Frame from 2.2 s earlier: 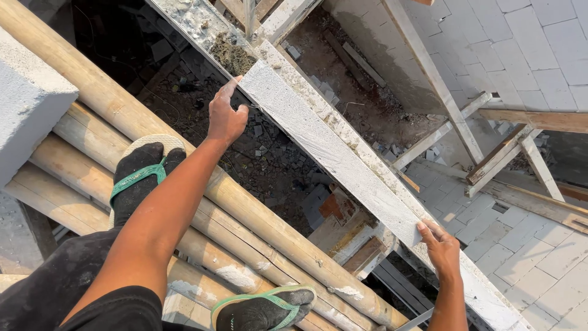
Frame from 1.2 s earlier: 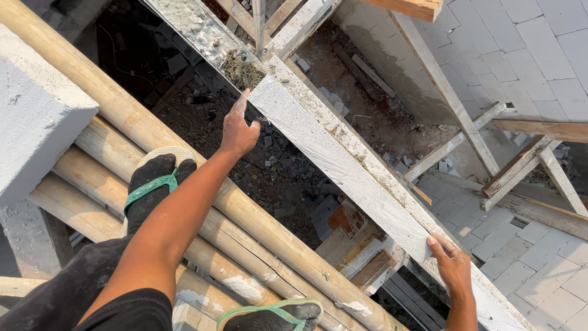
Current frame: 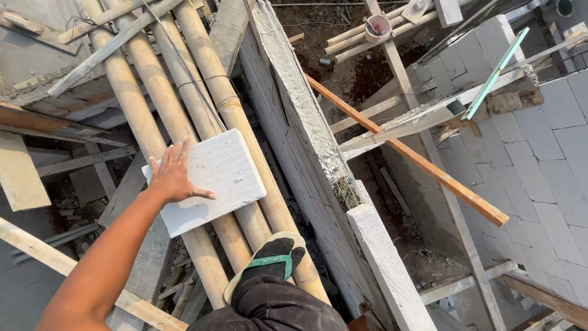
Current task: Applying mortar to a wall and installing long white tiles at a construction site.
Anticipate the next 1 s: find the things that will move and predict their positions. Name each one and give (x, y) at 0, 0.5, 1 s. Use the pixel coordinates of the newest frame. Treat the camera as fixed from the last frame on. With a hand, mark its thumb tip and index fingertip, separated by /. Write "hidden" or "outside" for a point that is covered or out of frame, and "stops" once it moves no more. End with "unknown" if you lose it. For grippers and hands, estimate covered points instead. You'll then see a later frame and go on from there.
short broken white block: (208, 182) (201, 218) (122, 154)
left hand: (212, 203)/(188, 141) (205, 236)/(189, 182) (101, 171)/(96, 150)

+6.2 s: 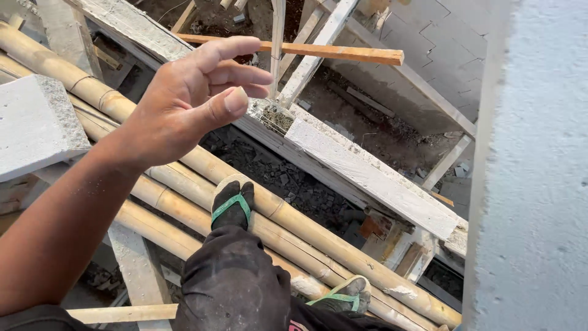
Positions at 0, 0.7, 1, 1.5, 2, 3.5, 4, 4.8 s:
long white block: (533, 165) (176, 87) (200, 82) (196, 80) (180, 85) (196, 90) (182, 80) (185, 78)
left hand: (241, 105)/(253, 55) (121, 44)/(129, 61) (147, 26)/(145, 42) (140, 133)/(160, 131) (154, 106)/(191, 93) (150, 98)/(185, 85) (146, 96)/(180, 82) (149, 92)/(183, 80)
right hand: outside/(525, 279) (257, 142)/(257, 105) (237, 125)/(240, 90) (235, 123)/(240, 93) (239, 128)/(244, 96) (255, 116)/(250, 97) (254, 114)/(251, 95) (256, 113)/(253, 93)

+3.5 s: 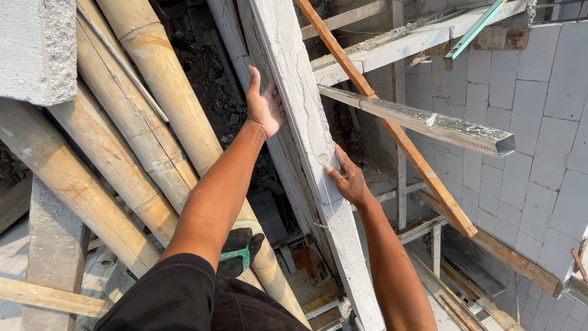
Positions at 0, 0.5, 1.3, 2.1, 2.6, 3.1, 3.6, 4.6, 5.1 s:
long white block: (296, 97) (291, 77) (295, 77) (293, 77) (290, 75) (289, 72) (288, 71) (288, 74) (299, 83)
left hand: (250, 71)/(284, 76) (249, 66)/(283, 70) (255, 64)/(286, 70) (253, 64)/(286, 71) (253, 66)/(285, 73) (251, 68)/(284, 75) (250, 64)/(284, 72) (251, 61)/(284, 69) (256, 59)/(284, 68)
right hand: (327, 167)/(334, 143) (328, 164)/(336, 142) (330, 163)/(339, 141) (328, 162)/(337, 140) (330, 162)/(339, 141) (330, 162)/(339, 141) (328, 159)/(337, 138) (329, 156)/(337, 134) (329, 153)/(337, 132)

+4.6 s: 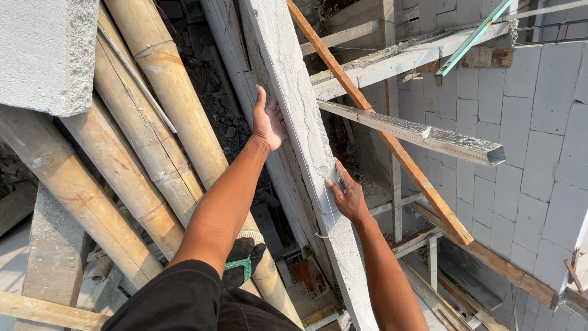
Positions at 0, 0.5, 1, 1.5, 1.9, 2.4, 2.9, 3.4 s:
long white block: (291, 101) (301, 110) (301, 115) (297, 112) (293, 110) (288, 110) (284, 92) (366, 105)
left hand: (257, 89)/(287, 93) (262, 87)/(287, 92) (261, 88)/(286, 94) (258, 89)/(282, 95) (256, 89)/(279, 95) (254, 93)/(279, 101) (243, 94)/(274, 104) (266, 126)/(259, 117)
right hand: (328, 180)/(336, 159) (327, 178)/(336, 157) (325, 182)/(335, 158) (324, 181)/(332, 158) (323, 179)/(331, 157) (316, 185)/(328, 160) (311, 182)/(333, 155) (369, 205)/(402, 178)

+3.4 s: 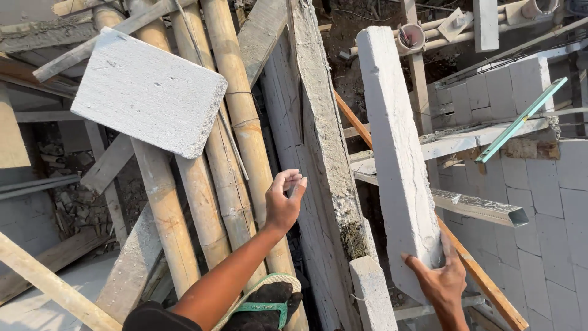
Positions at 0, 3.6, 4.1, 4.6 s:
left hand: (307, 181)/(301, 172) outside outside outside

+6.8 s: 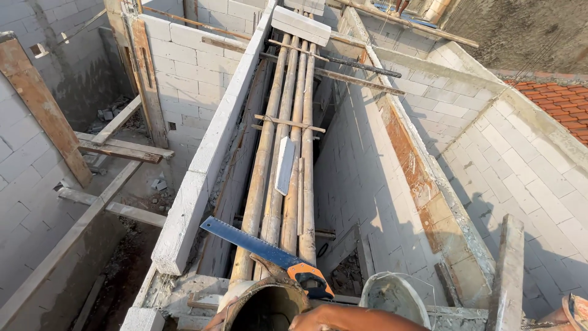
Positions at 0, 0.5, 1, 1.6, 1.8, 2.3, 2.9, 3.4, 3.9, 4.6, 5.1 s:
mortar bucket with brown crusted rim: (264, 308) (269, 308) (282, 304) (282, 298) (282, 297) (280, 302) (278, 309) (275, 311) (285, 304) (284, 309) outside
trowel with wooden handle: hidden hidden hidden (307, 328) outside outside (283, 324) (292, 305) (305, 324) outside outside
left hand: (239, 324)/(241, 301) (231, 325)/(238, 303) (255, 307)/(254, 287) (259, 297)/(261, 275) (265, 299)/(264, 274) (258, 316)/(267, 284) (244, 322)/(247, 292) (247, 330)/(246, 296) (266, 319)/(269, 288) outside/(271, 320) outside

